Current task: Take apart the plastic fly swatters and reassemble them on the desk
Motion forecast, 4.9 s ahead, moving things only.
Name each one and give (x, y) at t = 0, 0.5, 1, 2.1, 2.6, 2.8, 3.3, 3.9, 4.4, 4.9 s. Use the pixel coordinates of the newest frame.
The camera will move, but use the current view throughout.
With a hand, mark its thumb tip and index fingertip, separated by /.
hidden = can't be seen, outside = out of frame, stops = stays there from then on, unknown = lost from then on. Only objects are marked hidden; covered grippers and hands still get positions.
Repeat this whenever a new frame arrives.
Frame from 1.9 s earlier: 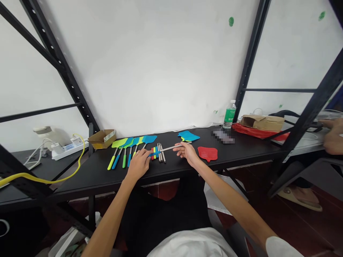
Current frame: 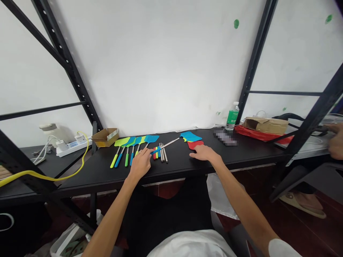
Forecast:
metal swatter rod: (170, 143) (173, 148) (175, 149) (168, 150) (166, 148) (166, 149) (165, 149) (167, 148) (167, 150) (167, 153)
blue swatter handle: (155, 151) (157, 152) (159, 153) (154, 156) (152, 155) (152, 156) stops
blue swatter head: (191, 136) (191, 136) (191, 136) (191, 136) (189, 136) (189, 137) (193, 141) (186, 143) (186, 145) (185, 147)
left hand: (150, 155)/(155, 152) (150, 156)/(156, 153) (153, 156)/(158, 153) (159, 155)/(158, 153) (157, 154)/(156, 152) (157, 155)/(156, 152) (156, 154)/(156, 151) (157, 153)/(157, 151) (157, 155)/(157, 154) (158, 156)/(158, 155)
right hand: (191, 154)/(197, 156) (181, 147)/(178, 142) (178, 152)/(175, 150) (177, 145)/(174, 144) (187, 142)/(195, 134) (187, 142)/(196, 136) (191, 146)/(194, 142) (186, 143)/(192, 146) (186, 145)/(190, 146) (185, 146)/(186, 147)

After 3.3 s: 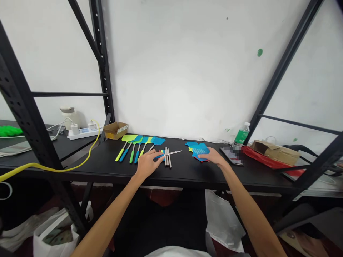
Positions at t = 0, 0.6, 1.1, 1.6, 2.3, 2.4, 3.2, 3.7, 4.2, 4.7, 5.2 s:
metal swatter rod: (173, 153) (176, 152) (175, 155) (174, 157) (165, 139) (158, 138) (158, 147) stops
blue swatter handle: (159, 157) (159, 157) (159, 158) (159, 159) (157, 147) (152, 146) hidden hidden hidden hidden hidden
blue swatter head: (200, 151) (195, 152) (194, 154) (193, 155) (179, 127) (166, 125) (164, 141) stops
metal swatter rod: (169, 159) (169, 159) (169, 159) (169, 159) (169, 159) (169, 159) (169, 159) (172, 157) (174, 157) (178, 153) (195, 144)
left hand: (164, 156)/(163, 153) (165, 156)/(164, 154) (165, 157)/(164, 156) (166, 159)/(165, 157) (155, 153)/(160, 151) (151, 154)/(156, 148) (161, 157)/(161, 155) (161, 159)/(160, 160) (157, 158)/(160, 154) (158, 158)/(160, 156) (159, 159)/(161, 158)
right hand: (198, 156)/(202, 153) (194, 152)/(199, 156) (194, 154)/(197, 156) (193, 154)/(193, 156) (196, 153)/(199, 148) (195, 154)/(197, 149) (186, 160)/(183, 155) (176, 164)/(175, 165) (177, 165)/(180, 161) (177, 158)/(179, 160) (195, 152)/(192, 153)

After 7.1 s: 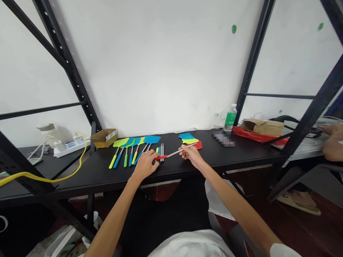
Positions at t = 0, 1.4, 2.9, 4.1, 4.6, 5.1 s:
red swatter head: (197, 146) (197, 146) (197, 146) (191, 155) (191, 155) (192, 151)
red swatter handle: (161, 157) (160, 157) (153, 151) hidden hidden hidden
metal swatter rod: (180, 151) (178, 151) (162, 142) (164, 149) stops
left hand: (155, 160)/(159, 159) (159, 159)/(161, 156) (152, 156)/(155, 148) (157, 156)/(157, 155) (158, 156)/(158, 157) (159, 157)/(160, 154)
right hand: (181, 145)/(179, 150) (178, 150)/(174, 151) (182, 149)/(180, 147) (188, 157)/(196, 153) (186, 156)/(195, 151) (186, 148)/(188, 147)

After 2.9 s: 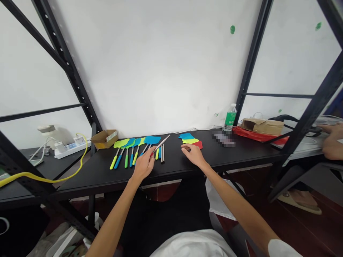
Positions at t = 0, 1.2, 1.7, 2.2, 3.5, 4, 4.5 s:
red swatter head: (197, 145) (191, 155) (191, 155) (192, 151) (186, 150) (186, 150) (183, 150)
metal swatter rod: (162, 142) (164, 149) (166, 152) (166, 151) (168, 154) stops
left hand: (152, 156)/(156, 148) (157, 156)/(157, 156) (159, 157)/(159, 158) (159, 157)/(160, 155) (161, 159)/(162, 157) stops
right hand: (182, 149)/(181, 148) (189, 157)/(197, 153) (186, 156)/(195, 151) (187, 148)/(188, 147) (184, 145)/(183, 145) stops

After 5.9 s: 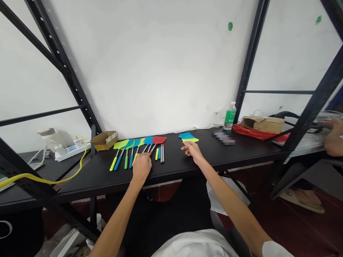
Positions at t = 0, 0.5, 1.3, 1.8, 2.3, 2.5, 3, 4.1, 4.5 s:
lime swatter handle: (157, 154) (155, 154) (143, 160) (148, 158) (161, 155) (165, 154) (166, 155) (160, 156) (158, 161)
metal swatter rod: (163, 153) (163, 153) (178, 146) (183, 146) (180, 147) (180, 148) (180, 148) (174, 151) (171, 156)
left hand: (148, 157)/(152, 156) (157, 158)/(158, 156) (149, 159)/(151, 156) (149, 160)/(150, 157) (154, 159)/(157, 157) (156, 158)/(158, 156) (158, 158)/(161, 154) (155, 159)/(159, 155) (162, 160)/(162, 160)
right hand: (184, 143)/(183, 144) (163, 152)/(167, 153) (180, 144)/(180, 146) (185, 145)/(184, 146) (186, 144)/(180, 147) (185, 144)/(179, 146) (183, 144)/(178, 147) (179, 147)/(178, 150) (175, 150)/(175, 153)

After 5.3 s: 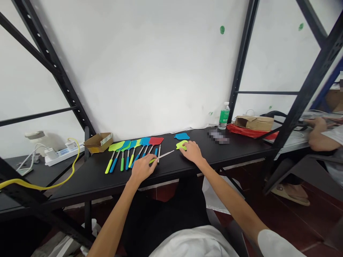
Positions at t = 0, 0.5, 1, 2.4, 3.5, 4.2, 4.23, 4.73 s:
lime swatter head: (182, 145) (181, 156) (182, 158) (186, 150) (185, 152) (180, 142) stops
right hand: (182, 148)/(184, 146) (179, 153)/(183, 145) (176, 163)/(183, 145) (180, 148)/(184, 144) (181, 148)/(183, 144) (189, 138)/(186, 139) (189, 138)/(186, 139) (186, 140)/(183, 139)

